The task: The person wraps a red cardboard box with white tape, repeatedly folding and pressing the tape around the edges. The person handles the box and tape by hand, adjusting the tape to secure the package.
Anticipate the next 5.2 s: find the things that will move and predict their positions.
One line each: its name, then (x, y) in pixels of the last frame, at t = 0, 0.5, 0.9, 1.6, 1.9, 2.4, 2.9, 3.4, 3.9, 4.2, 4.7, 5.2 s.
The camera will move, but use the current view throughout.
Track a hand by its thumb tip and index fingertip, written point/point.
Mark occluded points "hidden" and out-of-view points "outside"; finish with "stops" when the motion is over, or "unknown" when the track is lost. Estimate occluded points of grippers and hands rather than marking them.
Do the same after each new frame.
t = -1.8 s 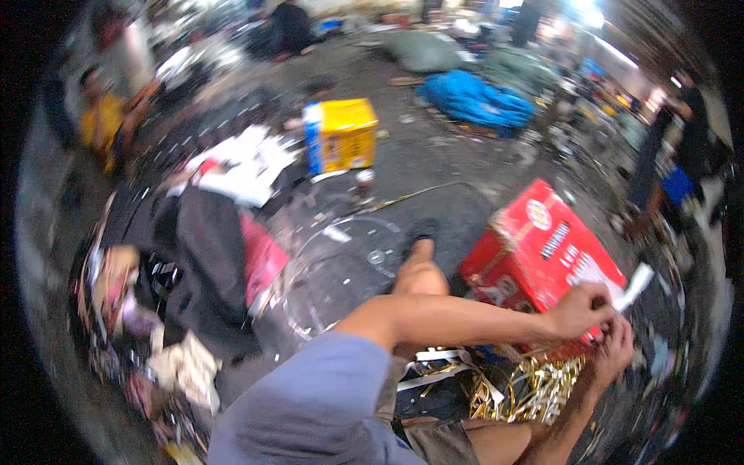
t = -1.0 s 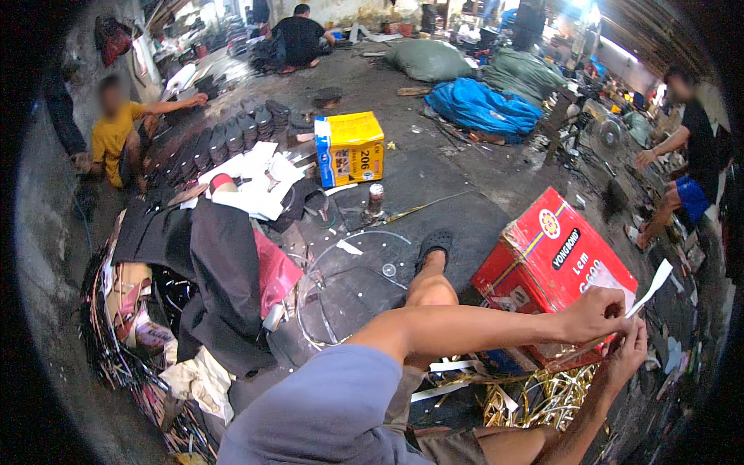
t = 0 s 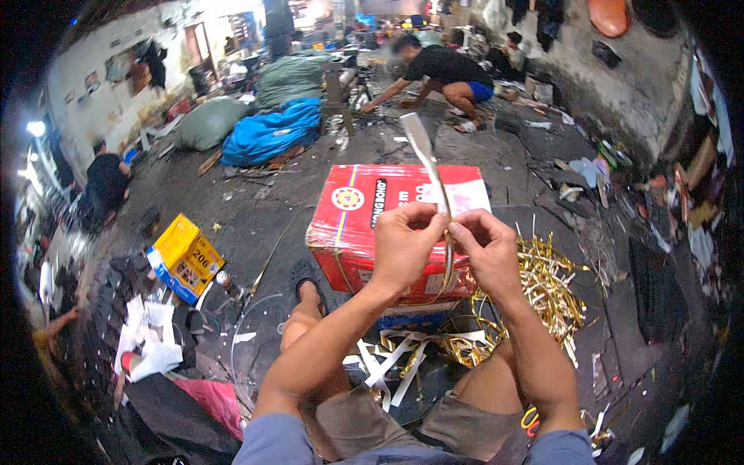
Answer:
gold and white foil strip: (446, 215) (428, 224) (429, 210) (432, 218) (440, 232) (440, 221) (463, 216) (485, 219) (469, 219) (465, 219) (461, 210) (486, 222)
left hand: (444, 213)/(445, 213) (423, 229)/(426, 223) (424, 210)/(424, 217) (429, 218)/(431, 226) (432, 227)/(428, 229) (438, 206)/(442, 216) (455, 216)/(454, 222) (483, 224)/(472, 232) (461, 224)/(455, 228) (456, 224)/(450, 226) (439, 208)/(434, 216) (473, 227)/(478, 219)
right hand: (453, 225)/(453, 227) (439, 237)/(446, 232) (444, 216)/(445, 225) (449, 215)/(447, 223) (451, 223)/(453, 228) (445, 227)/(442, 231) (470, 220)/(466, 222) (497, 218)/(490, 217) (476, 220)/(472, 225) (470, 214)/(467, 222) (474, 201)/(476, 221) (488, 213)/(496, 227)

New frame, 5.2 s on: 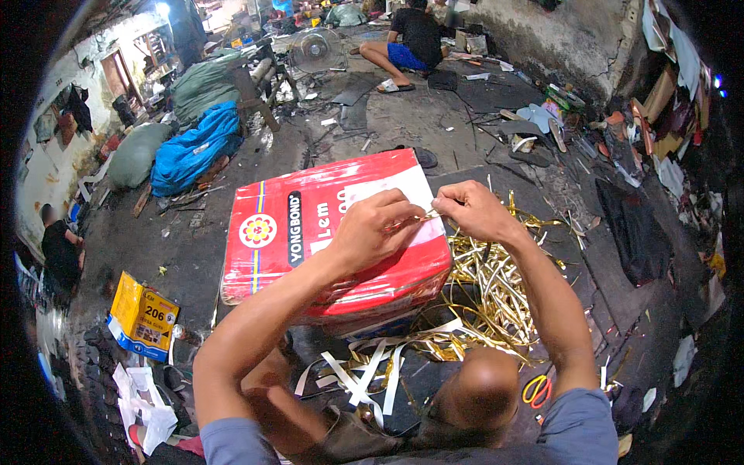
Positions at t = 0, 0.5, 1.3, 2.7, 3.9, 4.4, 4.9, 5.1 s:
right hand: (432, 202)/(445, 213) (430, 184)/(433, 194) (427, 196)/(429, 207) (427, 221)/(424, 229) (429, 189)/(432, 198) (429, 192)/(430, 203) (436, 191)/(438, 201) (433, 193)/(436, 202)

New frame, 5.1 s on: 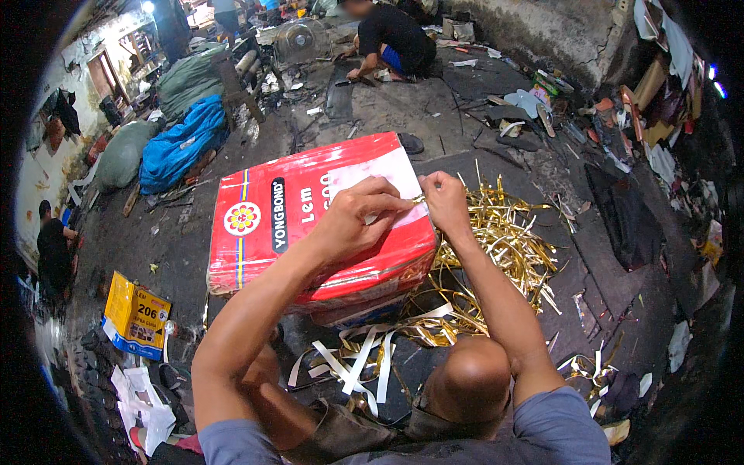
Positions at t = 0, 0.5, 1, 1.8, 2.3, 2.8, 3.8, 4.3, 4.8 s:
left hand: (394, 217)/(411, 205) (399, 215)/(415, 203) (401, 211)/(400, 205) (410, 210)/(405, 203) (403, 215)/(410, 206) (408, 212)/(417, 204) (396, 218)/(412, 206) (402, 214)/(417, 204) (393, 221)/(405, 210)
right hand: (418, 177)/(421, 187) (425, 178)/(422, 194) (415, 194)/(428, 207) (416, 194)/(432, 205) (412, 194)/(429, 205) (422, 194)/(430, 207) (415, 167)/(418, 189) (415, 177)/(418, 194) (416, 178)/(417, 196)

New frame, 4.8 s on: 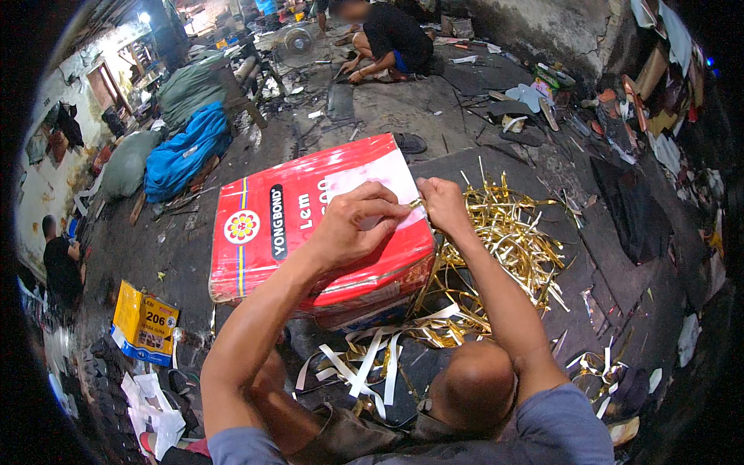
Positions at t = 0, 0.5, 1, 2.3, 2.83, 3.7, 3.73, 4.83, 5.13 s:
gold and white foil strip: (418, 203) (430, 202) (415, 204) (422, 207) (425, 205) (446, 245) (455, 244) (565, 227) hidden
gold and white foil strip: hidden hidden hidden hidden hidden hidden hidden (415, 357) (421, 322)
left hand: (394, 223)/(405, 212) (399, 222)/(406, 208) (407, 213)/(397, 208) (401, 221)/(408, 213) (399, 220)/(408, 210) (412, 235)/(430, 200) (420, 233)/(437, 196) (397, 242)/(394, 200) (354, 298)/(353, 281)
right hand: (417, 179)/(420, 197) (437, 166)/(432, 205) (416, 202)/(429, 214) (423, 196)/(432, 206) (427, 197)/(429, 207) (447, 212)/(446, 218) (455, 215)/(452, 219) (570, 233)/(570, 225) (438, 323)/(436, 312)

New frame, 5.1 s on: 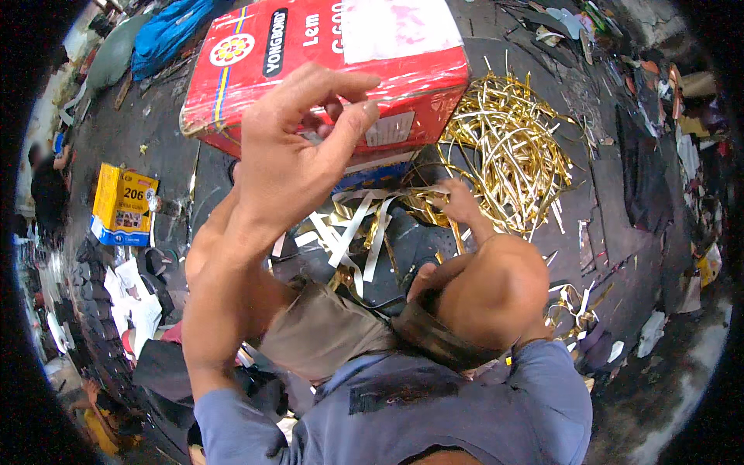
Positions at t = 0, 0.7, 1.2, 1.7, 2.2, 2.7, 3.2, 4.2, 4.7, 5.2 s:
gold and white foil strip: (418, 192) (395, 206) (460, 92) (436, 156) (311, 37) (213, 57) (218, 58) (262, 58) (246, 62) (253, 65)
left hand: (365, 113)/(369, 91) (418, 215)/(435, 134) (381, 248)/(386, 232) (474, 216)/(487, 153) (222, 70)/(218, 66) (432, 34)/(426, 22) (433, 41)/(428, 38) (402, 41)/(396, 40) (407, 31)/(404, 29) (417, 24)/(415, 26)
right hand: (435, 199)/(435, 188) (409, 190)/(414, 191) unknown

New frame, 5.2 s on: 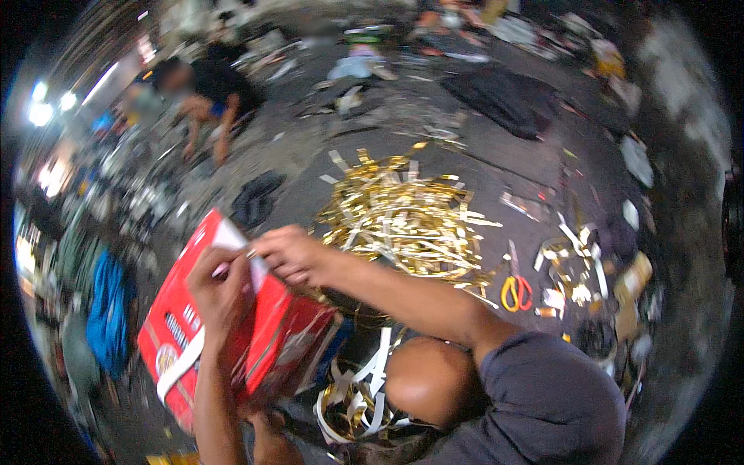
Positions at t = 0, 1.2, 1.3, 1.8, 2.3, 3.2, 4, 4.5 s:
gold and white foil strip: (188, 357) (222, 329) (225, 330) (305, 259) (332, 269) (433, 193) hidden hidden
gold and white foil strip: hidden (359, 366) (359, 366) (359, 366) (359, 366) (385, 340) (340, 374) (201, 346)
left hand: (242, 258)/(242, 259) (255, 249)/(259, 248) (256, 253)/(257, 251) (254, 256)/(255, 254) (256, 270)/(255, 250) (385, 350)/(368, 340) (332, 370)/(333, 361) (165, 409)/(172, 409)
right hand: (253, 245)/(258, 256) (312, 252)/(312, 255) (317, 263)/(316, 267) (351, 284)/(358, 280) (378, 277)/(385, 268) (468, 189)/(467, 187) (361, 371)/(327, 384) (255, 280)/(257, 267)

